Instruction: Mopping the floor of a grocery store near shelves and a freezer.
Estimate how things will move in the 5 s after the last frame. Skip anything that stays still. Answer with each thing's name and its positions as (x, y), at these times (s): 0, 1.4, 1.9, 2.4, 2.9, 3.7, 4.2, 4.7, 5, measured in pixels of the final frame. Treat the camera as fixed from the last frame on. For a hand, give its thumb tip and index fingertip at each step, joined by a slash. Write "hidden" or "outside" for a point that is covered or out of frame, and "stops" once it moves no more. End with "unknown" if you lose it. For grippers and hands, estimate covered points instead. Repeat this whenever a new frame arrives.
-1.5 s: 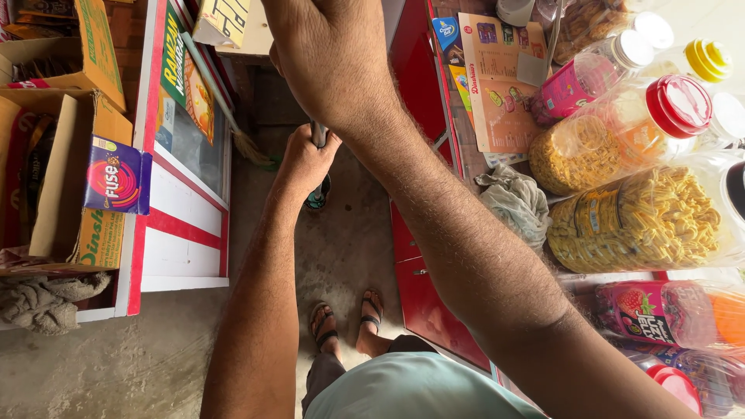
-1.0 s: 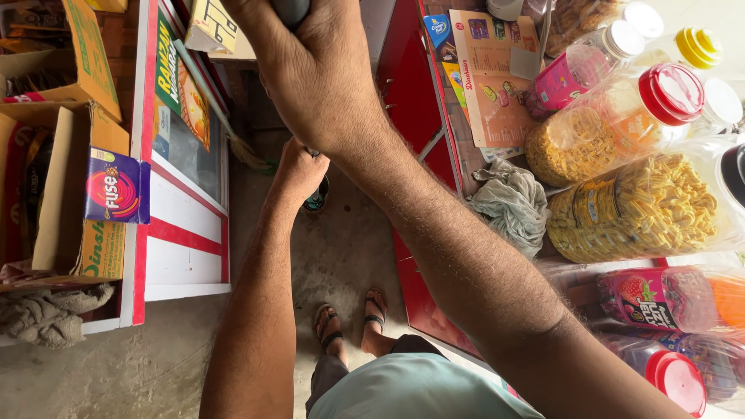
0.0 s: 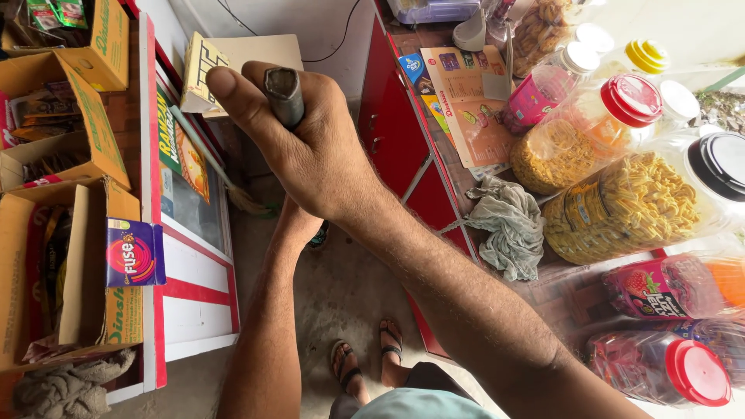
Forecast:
black string mop with long dark handle: (286, 105) hidden outside outside outside outside outside outside outside
left hand: (342, 170)/(328, 145) outside outside outside outside outside outside outside outside

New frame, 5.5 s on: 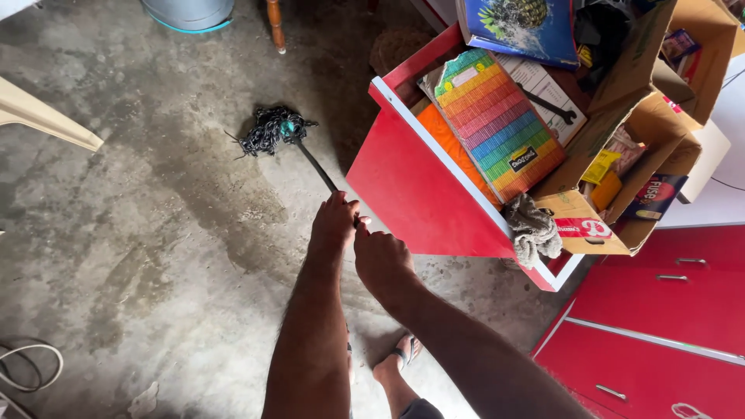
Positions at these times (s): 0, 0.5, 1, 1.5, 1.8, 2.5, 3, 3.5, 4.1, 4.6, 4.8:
black string mop with long dark handle: (319, 170) (207, 251) (232, 176) (213, 152) (104, 219) (102, 186) (10, 276) outside (116, 179) (16, 283) (12, 295)
left hand: (367, 219)/(354, 214) (291, 256)/(275, 254) (301, 201)/(284, 190) (290, 184)/(277, 180) (205, 245)/(195, 230) (216, 205)/(197, 208) (147, 265)/(129, 271) (146, 255)/(136, 268) (200, 194)/(198, 198) (129, 262)/(122, 269) (117, 265)/(114, 262)
right hand: (370, 249)/(368, 221) (307, 282)/(287, 261) (312, 235)/(301, 204) (285, 194)/(279, 189) (192, 248)/(181, 241) (183, 235)/(179, 207) (116, 285)/(100, 276) (89, 275)/(68, 278) (149, 218)/(156, 215) (20, 268)/(52, 271) (18, 268)/(16, 277)

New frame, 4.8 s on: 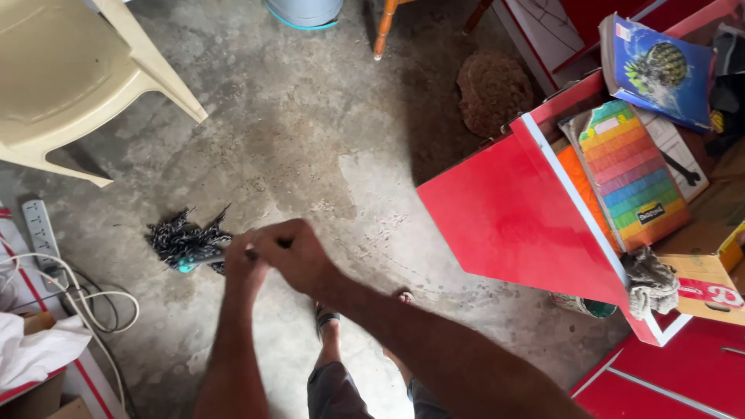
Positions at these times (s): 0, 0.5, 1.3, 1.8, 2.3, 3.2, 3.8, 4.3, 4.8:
black string mop with long dark handle: (216, 255) (318, 172) (236, 238) (355, 175) (287, 245) (395, 173) (309, 237) (381, 197) (332, 267)
left hand: (271, 241)/(268, 238) (357, 193)/(340, 199) (286, 220)/(282, 218) (366, 184)/(361, 192) (307, 241)/(301, 246) (433, 195)/(420, 199) (359, 223)/(355, 228) (433, 212)/(422, 216) (381, 238)/(377, 238)
right hand: (259, 239)/(250, 246) (312, 212)/(325, 232) (282, 217)/(290, 236) (326, 189)/(345, 206) (306, 206)/(310, 226) (449, 164)/(448, 190) (367, 197)/(375, 220) (468, 199)/(467, 223) (409, 211)/(421, 227)

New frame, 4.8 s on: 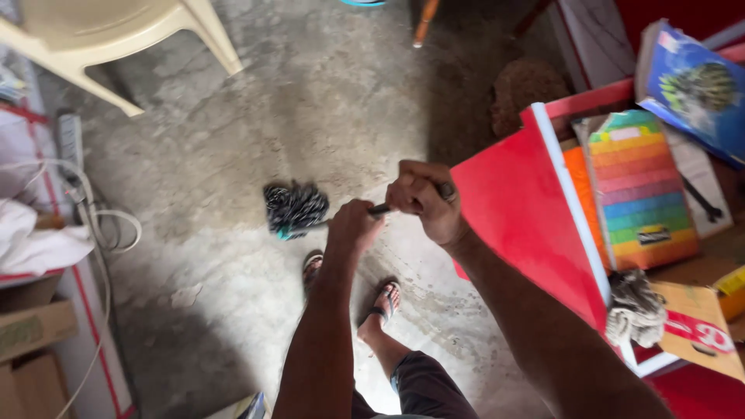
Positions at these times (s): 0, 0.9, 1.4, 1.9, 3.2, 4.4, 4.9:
black string mop with long dark handle: (319, 225) (152, 268) (127, 327) (153, 403) (195, 360) (188, 346) (213, 286)
left hand: (379, 212)/(375, 212) (231, 259)/(230, 260) (208, 307)/(207, 308) (220, 344)/(219, 347) (246, 290)/(248, 292) (248, 283)/(254, 287) (289, 235)/(289, 245)
right hand: (406, 177)/(415, 197) (203, 301)/(207, 307) (190, 327)/(195, 334) (179, 358)/(203, 364) (203, 270)/(217, 284) (196, 315)/(229, 326) (234, 286)/(273, 293)

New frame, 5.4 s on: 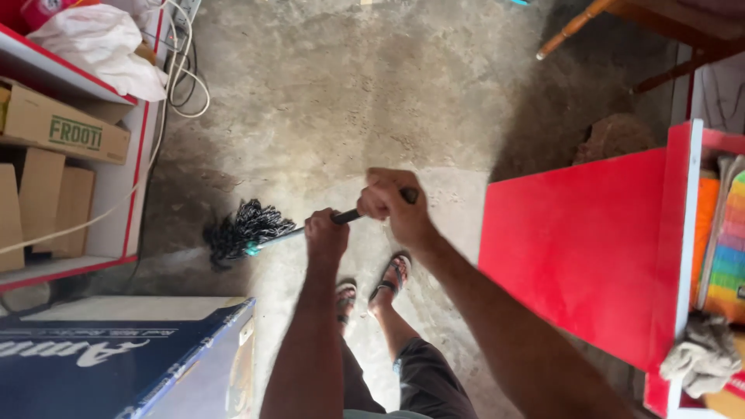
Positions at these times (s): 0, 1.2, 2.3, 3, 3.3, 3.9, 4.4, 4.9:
black string mop with long dark handle: (287, 235) (377, 228) (545, 283) (421, 260) (472, 280) (530, 291) (494, 261) (580, 314)
left hand: (343, 215)/(340, 216) (390, 242)/(382, 241) (539, 323)/(527, 311) (445, 298)/(431, 289) (488, 314)/(474, 308) (530, 325)/(516, 313) (489, 277)/(472, 269) (550, 329)/(539, 322)
right hand: (375, 179)/(389, 205) (382, 369)/(387, 337) (572, 400)/(573, 400) (483, 387)/(483, 361) outside/(543, 397) outside/(574, 404) (553, 367)/(540, 373) (596, 418)/outside

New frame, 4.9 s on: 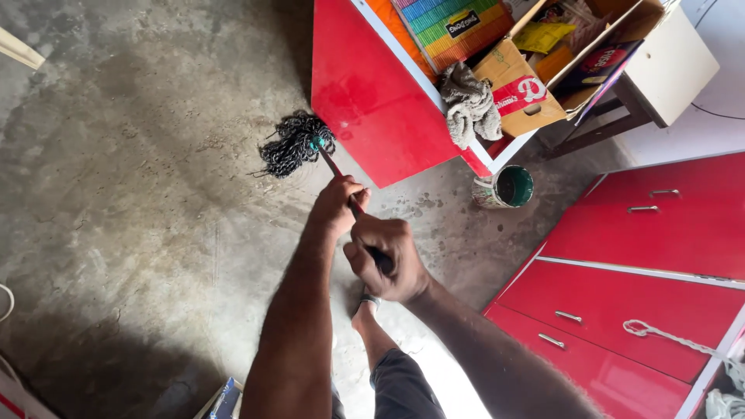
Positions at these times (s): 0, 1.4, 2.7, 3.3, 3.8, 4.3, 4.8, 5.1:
black string mop with long dark handle: (333, 166) (271, 246) (238, 291) (247, 326) (247, 330) (252, 336) (248, 356) (250, 358)
left hand: (368, 189)/(361, 192) (330, 220)/(322, 236) (284, 263)/(278, 268) (285, 298)/(276, 311) (288, 300)/(278, 308) (275, 295)/(279, 284) (294, 313)/(293, 311) (285, 301)/(288, 291)
right hand: (350, 243)/(374, 255) (369, 228)/(365, 245) (284, 328)/(277, 326) (293, 418)/(295, 415) (288, 417)/(285, 409) (288, 415)/(281, 411) outside outside

